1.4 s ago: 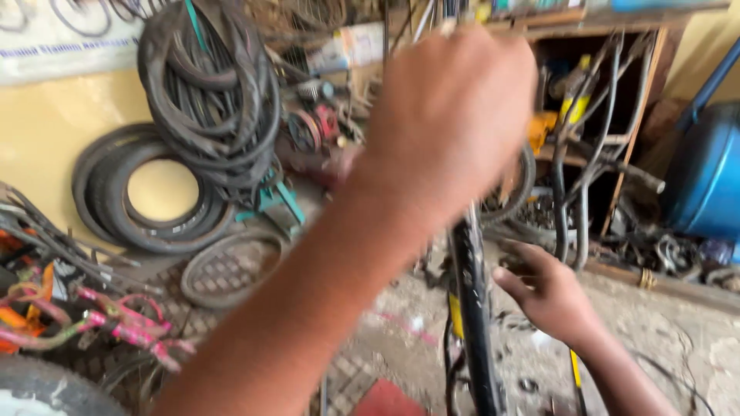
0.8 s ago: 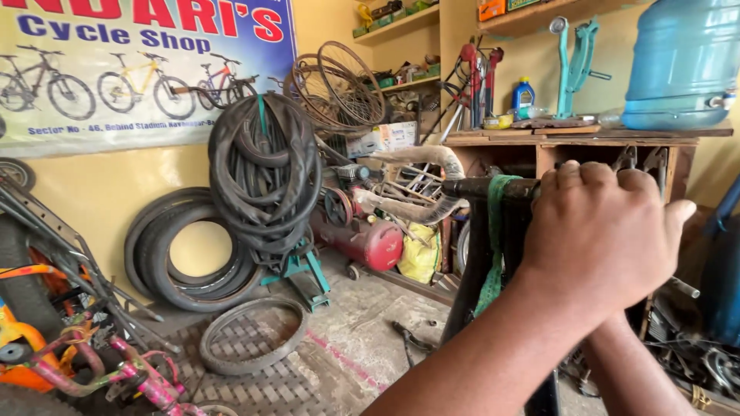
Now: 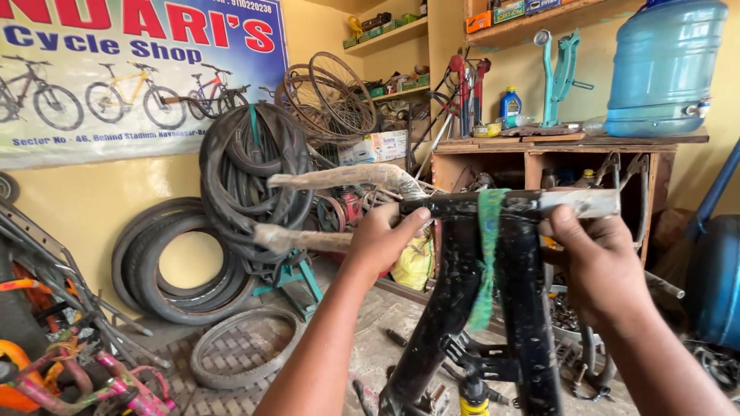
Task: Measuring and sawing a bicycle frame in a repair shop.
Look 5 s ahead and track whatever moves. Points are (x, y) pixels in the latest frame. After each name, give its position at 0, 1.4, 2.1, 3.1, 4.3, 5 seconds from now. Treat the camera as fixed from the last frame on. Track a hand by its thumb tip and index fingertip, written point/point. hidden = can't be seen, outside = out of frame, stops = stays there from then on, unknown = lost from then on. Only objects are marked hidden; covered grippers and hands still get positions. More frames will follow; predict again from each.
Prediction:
black bicycle frame with yellow spring: (480, 318) (462, 312) (479, 317) (502, 319) (484, 381) (484, 396)
plastic-wrapped bicycle fork: (347, 206) (282, 229) (297, 220) (311, 214) hidden (272, 387)
left hand: (423, 209)/(413, 217) (418, 226)/(375, 215) (450, 219)/(421, 224) (469, 228)/(463, 192) (461, 241)/(448, 244) (363, 258)/(355, 276)
right hand: (563, 207)/(551, 205) (487, 362)/(506, 342) (491, 368)/(512, 350) (504, 366)/(526, 345) (500, 375)/(481, 373) (491, 382)/(482, 381)

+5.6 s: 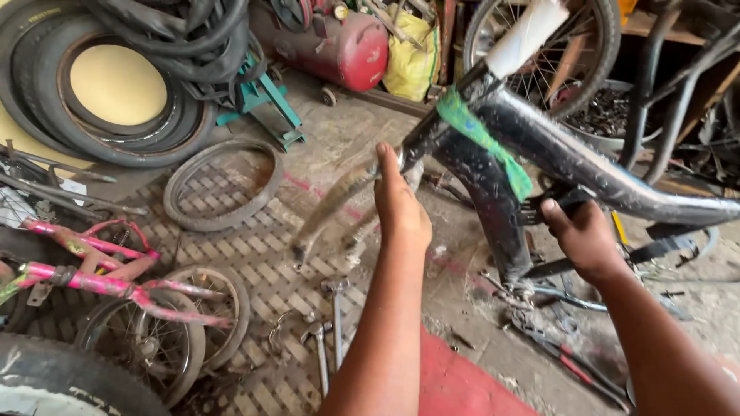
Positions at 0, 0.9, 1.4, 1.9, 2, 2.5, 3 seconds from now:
black bicycle frame with yellow spring: (532, 202) (507, 228) (510, 228) (512, 226) (514, 222) (512, 225) (511, 232)
plastic-wrapped bicycle fork: (353, 202) (350, 220) (362, 246) (367, 249) (364, 241) (351, 220) (359, 223)
left hand: (381, 149)/(397, 149) (354, 194)/(380, 203) (338, 226)/(352, 239) (377, 193)/(369, 198) (371, 207)/(360, 211) (361, 204)/(350, 215) (368, 212)/(351, 211)
right hand: (544, 203)/(547, 215) (497, 229)/(514, 238) (487, 231)/(515, 233) (482, 231)/(510, 232) (480, 227)/(505, 227) (491, 236)/(512, 212) (563, 213)/(594, 186)

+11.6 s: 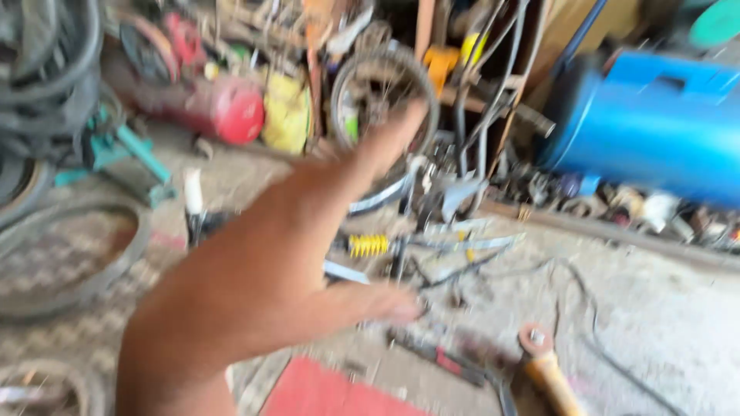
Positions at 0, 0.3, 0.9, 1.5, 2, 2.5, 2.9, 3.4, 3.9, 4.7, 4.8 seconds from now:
left hand: (394, 313)/(379, 154) (375, 223)/(324, 110) (66, 118)/(39, 74) (183, 323)/(172, 291) (190, 301)/(175, 274) (182, 275)/(141, 313) (198, 269)/(156, 308) (182, 265)/(176, 271) (186, 269)/(181, 274) stops

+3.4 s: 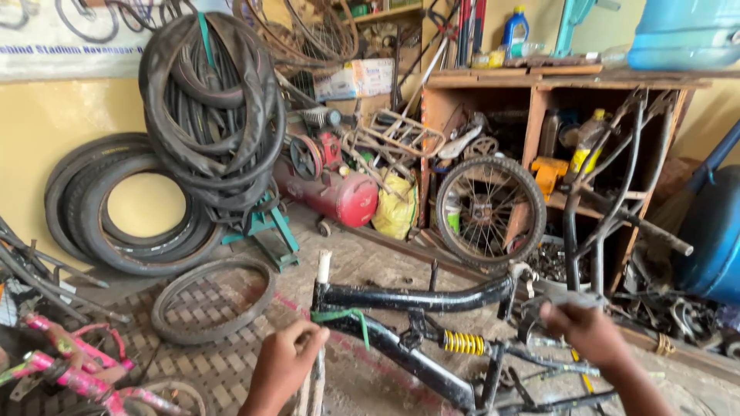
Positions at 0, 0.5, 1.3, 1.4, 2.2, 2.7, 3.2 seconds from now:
left hand: (324, 330)/(316, 334) (327, 335)/(319, 338) (329, 334)/(322, 337) (328, 334)/(321, 336) (421, 342)/(411, 321) (468, 372)/(460, 349) outside/(450, 393)
right hand: (544, 310)/(551, 320) (541, 331)/(544, 330) (541, 336)/(548, 335) (541, 338)/(548, 336) (679, 383)/(684, 378) outside outside

